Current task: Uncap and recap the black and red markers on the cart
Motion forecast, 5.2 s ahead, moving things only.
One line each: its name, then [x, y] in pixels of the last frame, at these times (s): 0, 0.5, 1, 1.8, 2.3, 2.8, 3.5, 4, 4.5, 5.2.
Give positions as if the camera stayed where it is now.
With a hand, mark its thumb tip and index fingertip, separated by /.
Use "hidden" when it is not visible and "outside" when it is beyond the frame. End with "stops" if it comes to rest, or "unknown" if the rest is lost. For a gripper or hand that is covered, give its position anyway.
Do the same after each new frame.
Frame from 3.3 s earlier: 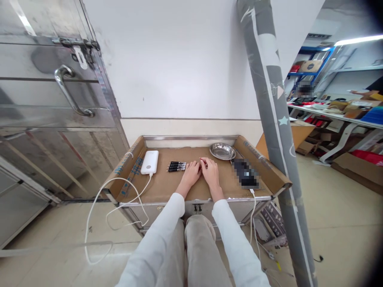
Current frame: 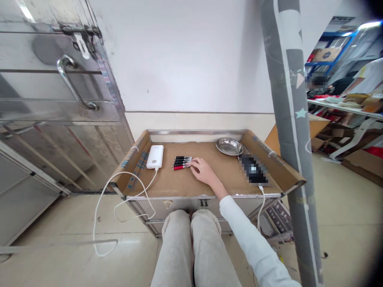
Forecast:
red marker: [183, 167] [186, 167] [190, 163] [203, 154] [206, 154] [206, 158] [207, 157] [204, 158] [203, 157] [202, 155]
right hand: [193, 168]/[187, 165] [191, 169]/[189, 166] [195, 162]/[195, 163] [206, 156]/[206, 155] [208, 155]/[208, 154] [203, 159]/[202, 159] [208, 157]/[203, 155] [206, 160]/[203, 159] stops

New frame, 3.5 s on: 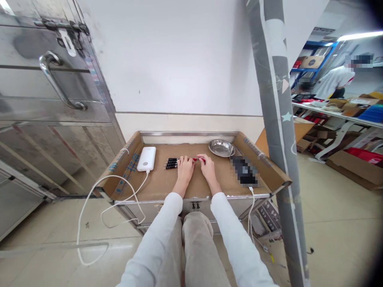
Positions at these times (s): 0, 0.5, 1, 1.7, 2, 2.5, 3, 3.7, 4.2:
black marker: [173, 167] [173, 167] [173, 167] [175, 166] [179, 165] [186, 163] [193, 162] [194, 160] [197, 162]
left hand: [194, 163]/[193, 163] [192, 162]/[194, 163] [190, 162]/[194, 159] [179, 167]/[178, 163] [184, 166]/[185, 163] [190, 166]/[189, 166] [196, 163]/[193, 158] [184, 159]/[183, 155] [193, 165]/[198, 162]
right hand: [200, 159]/[196, 157] [199, 162]/[195, 161] [201, 161]/[196, 160] [199, 163]/[194, 161] [195, 165]/[189, 161] [192, 164]/[191, 164] [200, 157]/[198, 161] [200, 159]/[199, 157] [206, 156]/[204, 155]

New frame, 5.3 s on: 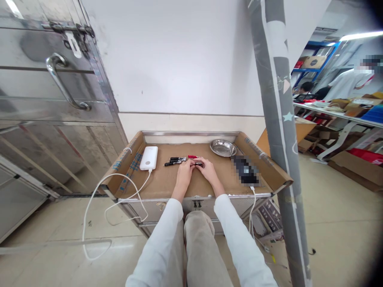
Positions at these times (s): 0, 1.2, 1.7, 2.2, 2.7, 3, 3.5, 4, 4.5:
black marker: [173, 163] [172, 165] [181, 164] [191, 163] [192, 162] [194, 162] [193, 161] [198, 163] [195, 163]
left hand: [193, 166]/[195, 165] [180, 165]/[179, 160] [180, 164]/[180, 162] [195, 163]/[193, 162] [190, 159]/[188, 159] [190, 159]/[188, 156] [184, 157]/[182, 154] [194, 165]/[195, 163] [187, 165]/[191, 161]

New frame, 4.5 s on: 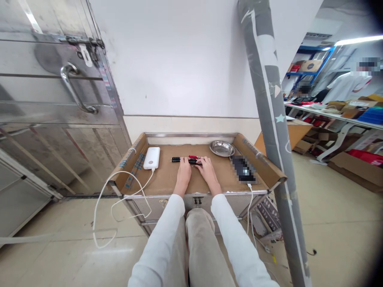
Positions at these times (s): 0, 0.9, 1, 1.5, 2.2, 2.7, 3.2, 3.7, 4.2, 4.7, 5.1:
black marker: [178, 161] [178, 161] [178, 161] [180, 161] [192, 160] [193, 160] [196, 159] [199, 161] [196, 159] stops
left hand: [188, 164]/[191, 160] [186, 163]/[188, 161] [182, 163]/[183, 160] [180, 162]/[181, 162] [195, 161]/[194, 156] [189, 158]/[189, 154] [186, 157]/[186, 155] [196, 163]/[196, 163] [187, 159]/[187, 160] [186, 159]/[187, 159] [189, 161]/[190, 161]
right hand: [197, 164]/[195, 163] [202, 165]/[199, 165] [201, 165]/[197, 165] [197, 165]/[193, 162] [197, 163]/[192, 159] [198, 164]/[193, 160] [204, 159]/[200, 157] [206, 160]/[202, 157] [204, 162]/[199, 157] [201, 163]/[196, 159] [201, 162]/[197, 155]

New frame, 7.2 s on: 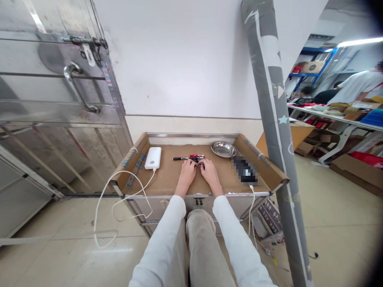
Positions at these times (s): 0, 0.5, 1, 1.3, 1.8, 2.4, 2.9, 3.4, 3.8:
black marker: [181, 159] [181, 159] [181, 159] [182, 159] [181, 160] [196, 162] [197, 160] [196, 160] [199, 164]
left hand: [195, 167]/[198, 166] [196, 168]/[197, 167] [193, 167]/[194, 166] [184, 163]/[182, 157] [179, 164]/[178, 162] [194, 161]/[196, 160] [190, 158]/[188, 153] [185, 157]/[185, 153] [196, 168]/[198, 167]
right hand: [203, 165]/[199, 163] [202, 165]/[197, 164] [201, 166]/[197, 164] [202, 165]/[197, 164] [201, 165]/[197, 164] [200, 164]/[195, 156] [201, 163]/[197, 156] [201, 162]/[196, 159] [203, 165]/[197, 161]

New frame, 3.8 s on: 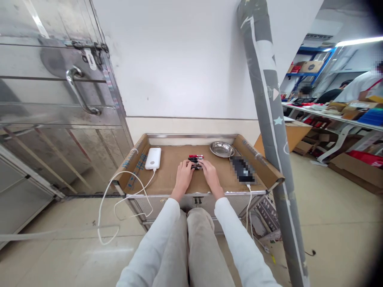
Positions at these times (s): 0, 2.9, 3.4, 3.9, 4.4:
left hand: [195, 169]/[196, 167] [148, 216]/[156, 212] unknown

